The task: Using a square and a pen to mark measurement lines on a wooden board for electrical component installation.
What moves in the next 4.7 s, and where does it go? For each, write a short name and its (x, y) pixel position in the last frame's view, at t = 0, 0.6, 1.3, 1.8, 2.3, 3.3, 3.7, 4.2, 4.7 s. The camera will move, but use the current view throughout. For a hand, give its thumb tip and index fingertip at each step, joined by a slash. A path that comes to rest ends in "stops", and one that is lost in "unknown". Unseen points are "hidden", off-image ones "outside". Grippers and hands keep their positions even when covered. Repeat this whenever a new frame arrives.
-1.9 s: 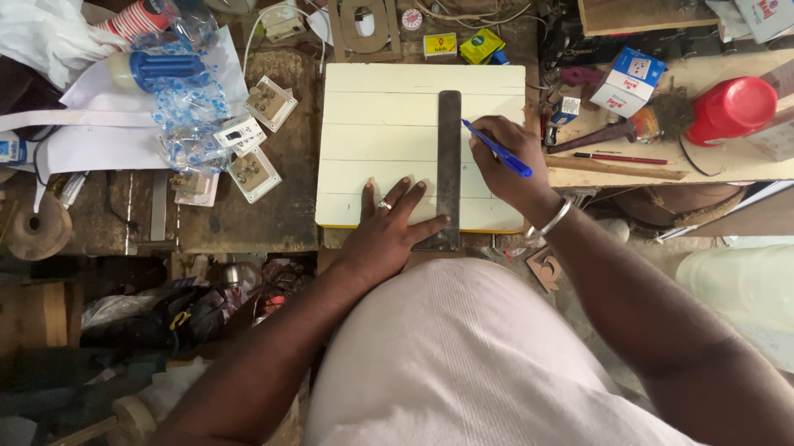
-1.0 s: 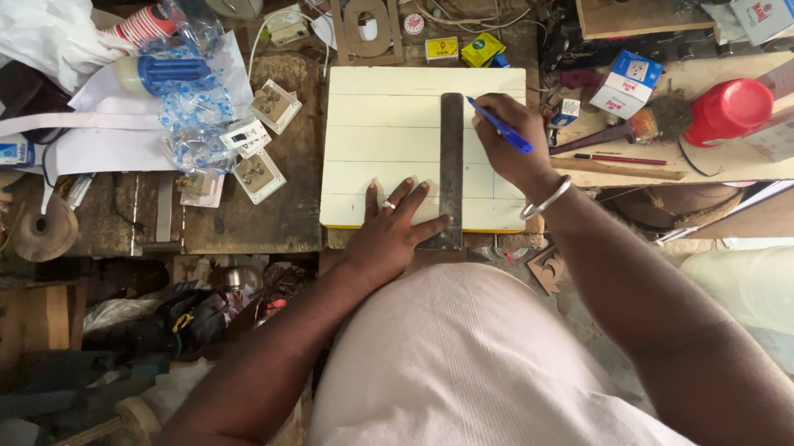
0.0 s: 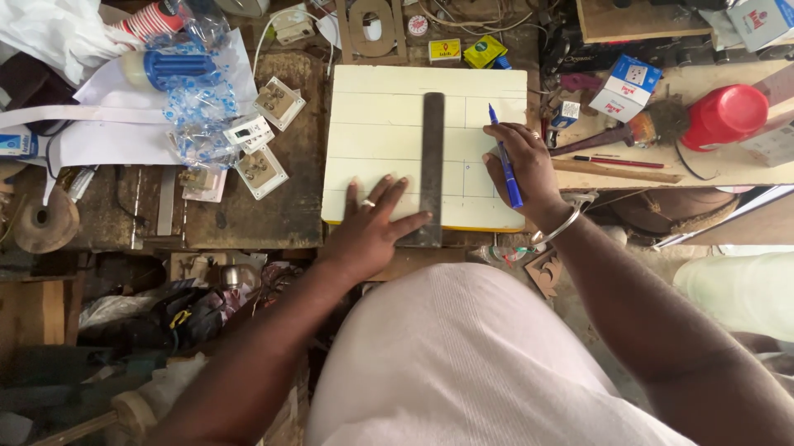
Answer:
blue pen: (505, 157) (505, 158) (506, 158) (510, 135) (504, 120) (485, 123) (483, 128) (486, 143) (495, 139)
right hand: (488, 158)/(489, 129) (487, 158)/(487, 131) (488, 158)/(487, 130) (481, 127)/(483, 107) (475, 115)/(478, 107) (460, 119)/(462, 107) (459, 123)/(460, 111) (461, 137)/(462, 127) (469, 133)/(471, 122)

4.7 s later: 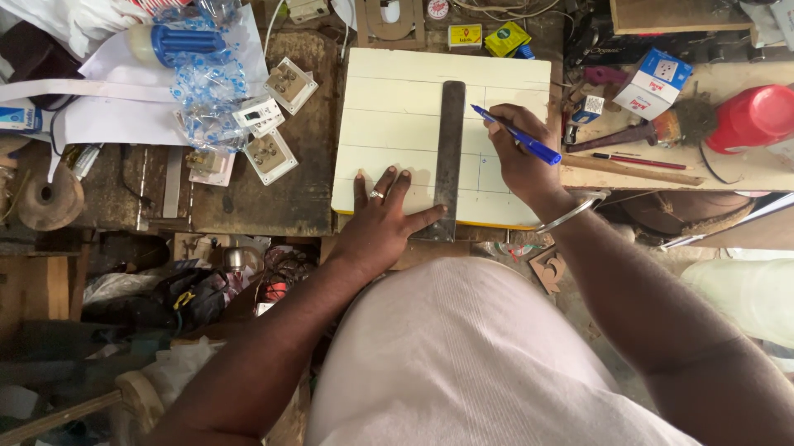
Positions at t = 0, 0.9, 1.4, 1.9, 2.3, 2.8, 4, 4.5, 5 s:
blue pen: (516, 134) (517, 135) (517, 136) (511, 129) (497, 116) (492, 115) (505, 133) stops
metal try square: (449, 161) (438, 161) (437, 161) (436, 160) (435, 161) (435, 161) (437, 161) (413, 158) (421, 159)
left hand: (403, 224)/(443, 209) (399, 223)/(431, 210) (394, 221)/(430, 208) (394, 222)/(430, 208) (395, 222)/(428, 208) (395, 224)/(429, 209) (397, 225)/(430, 209) (369, 215)/(406, 202) (376, 218)/(415, 206)
right hand: (490, 126)/(492, 114) (492, 128)/(492, 114) (491, 129)/(492, 115) (483, 121)/(486, 111) (471, 108)/(472, 100) (465, 111)/(469, 98) (479, 127)/(481, 111) stops

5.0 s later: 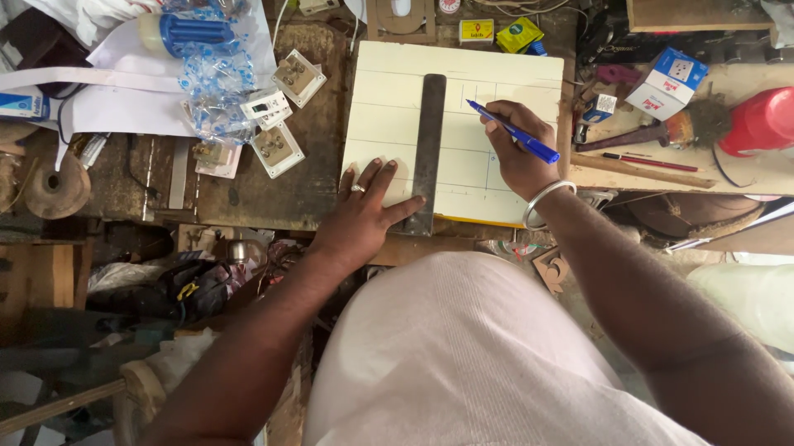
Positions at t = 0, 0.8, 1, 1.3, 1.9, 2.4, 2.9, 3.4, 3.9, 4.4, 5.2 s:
blue pen: (514, 131) (511, 128) (505, 118) (494, 107) (492, 109) (488, 110) (485, 111) (488, 132) (493, 137) (499, 131) (500, 131)
right hand: (487, 124)/(488, 109) (485, 122)/(487, 107) (478, 112)/(480, 100) (469, 103)/(471, 88) (469, 105)/(470, 90) (467, 106)/(467, 89) (465, 110)/(465, 90) (464, 127)/(461, 117) (466, 131)/(465, 121) (475, 126)/(476, 111) (473, 126)/(475, 112)

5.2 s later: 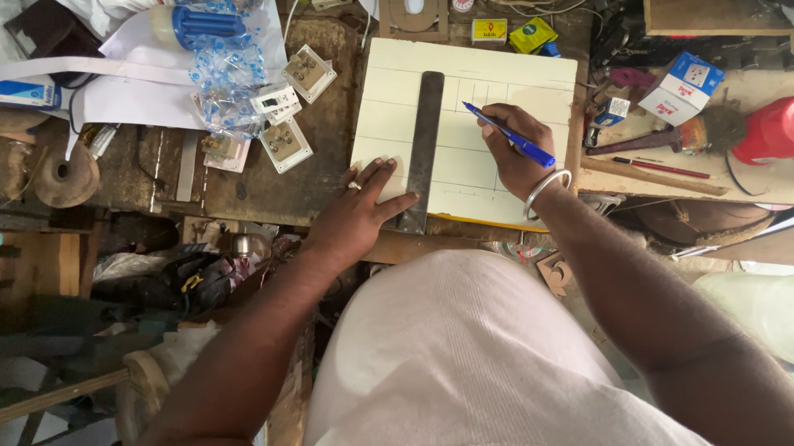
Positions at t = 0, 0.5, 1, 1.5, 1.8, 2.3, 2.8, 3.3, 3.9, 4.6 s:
blue pen: (510, 134) (509, 133) (493, 136) (482, 137) (478, 118) (495, 91) (516, 83) (527, 88) (628, 155) (748, 156)
metal try square: (423, 152) (422, 152) (422, 152) (423, 154) (422, 153) (423, 154) (424, 155) (371, 152) (430, 127) (443, 106)
cream wooden board with yellow edges: (463, 131) (463, 131) (463, 131) (463, 131) (463, 131) (463, 131) (463, 136) (460, 151) (497, 161) (554, 167)
left hand: (379, 209)/(413, 199) (374, 209)/(412, 199) (380, 209)/(412, 200) (379, 212)/(412, 201) (379, 211)/(412, 202) (382, 213)/(413, 202) (378, 210)/(414, 202) (378, 228)/(361, 190) (391, 207)/(421, 180) (413, 187)/(438, 175)
right hand: (484, 128)/(485, 115) (483, 128)/(484, 114) (469, 132)/(468, 117) (459, 135)/(458, 119) (457, 114)/(455, 101) (475, 84)/(477, 60) (499, 87)/(502, 55) (510, 94)/(517, 64) (603, 142)/(606, 129) (661, 177)/(672, 142)

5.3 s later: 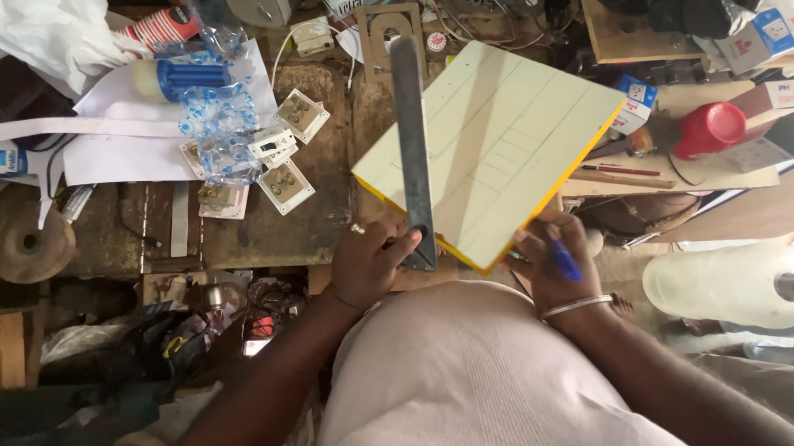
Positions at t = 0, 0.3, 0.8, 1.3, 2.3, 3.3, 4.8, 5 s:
blue pen: (558, 251) (546, 251) (631, 194) (532, 230) (539, 233) (529, 184) (485, 180) (485, 179)
metal try square: (413, 155) (445, 159) (332, 179) (321, 220) (414, 166) stops
cream wooden board with yellow edges: (488, 151) (483, 139) (431, 167) (410, 192) (408, 193) (400, 194) stops
left hand: (404, 245)/(421, 233) (441, 251)/(454, 253) (360, 272)/(350, 250) (316, 306)/(322, 269) (385, 98)/(374, 106) stops
right hand: (528, 233)/(546, 216) (512, 238)/(522, 214) (604, 167)/(615, 158) (508, 230)/(524, 207) (511, 237)/(523, 211) (504, 173)/(501, 154) (459, 179)/(458, 169) (458, 177)/(457, 168)

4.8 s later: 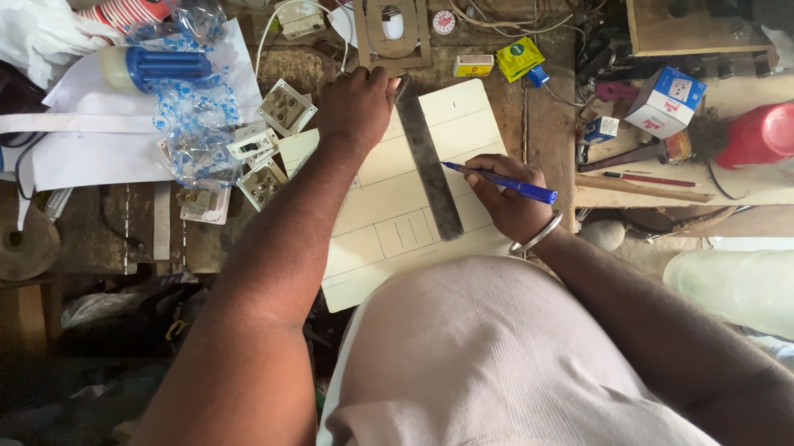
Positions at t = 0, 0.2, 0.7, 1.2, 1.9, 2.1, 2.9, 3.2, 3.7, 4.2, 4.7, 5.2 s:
blue pen: (500, 181) (500, 181) (479, 144) (519, 190) (519, 216) (518, 216) (543, 214) (547, 207) (539, 215) (539, 216) (542, 164) (511, 141)
metal try square: (428, 159) (427, 158) (427, 159) (426, 160) (428, 160) (427, 160) (428, 158) (427, 157) (436, 155) (454, 150) stops
left hand: (395, 83)/(377, 84) (396, 83)/(377, 86) (395, 84)/(379, 83) (394, 85)/(376, 86) (395, 84)/(377, 86) (394, 84)/(377, 86) (396, 82)/(378, 84) (395, 81)/(378, 82) (406, 76)/(392, 72) (425, 74)/(410, 66) stops
right hand: (471, 179)/(470, 167) (469, 177)/(468, 166) (452, 141)/(449, 129) (485, 188)/(484, 178) (486, 213)/(486, 202) (487, 214)/(486, 202) (505, 208)/(501, 200) (525, 208)/(529, 178) (516, 221)/(523, 189) (514, 220)/(522, 191) (518, 156)/(515, 133) (486, 136)/(485, 122)

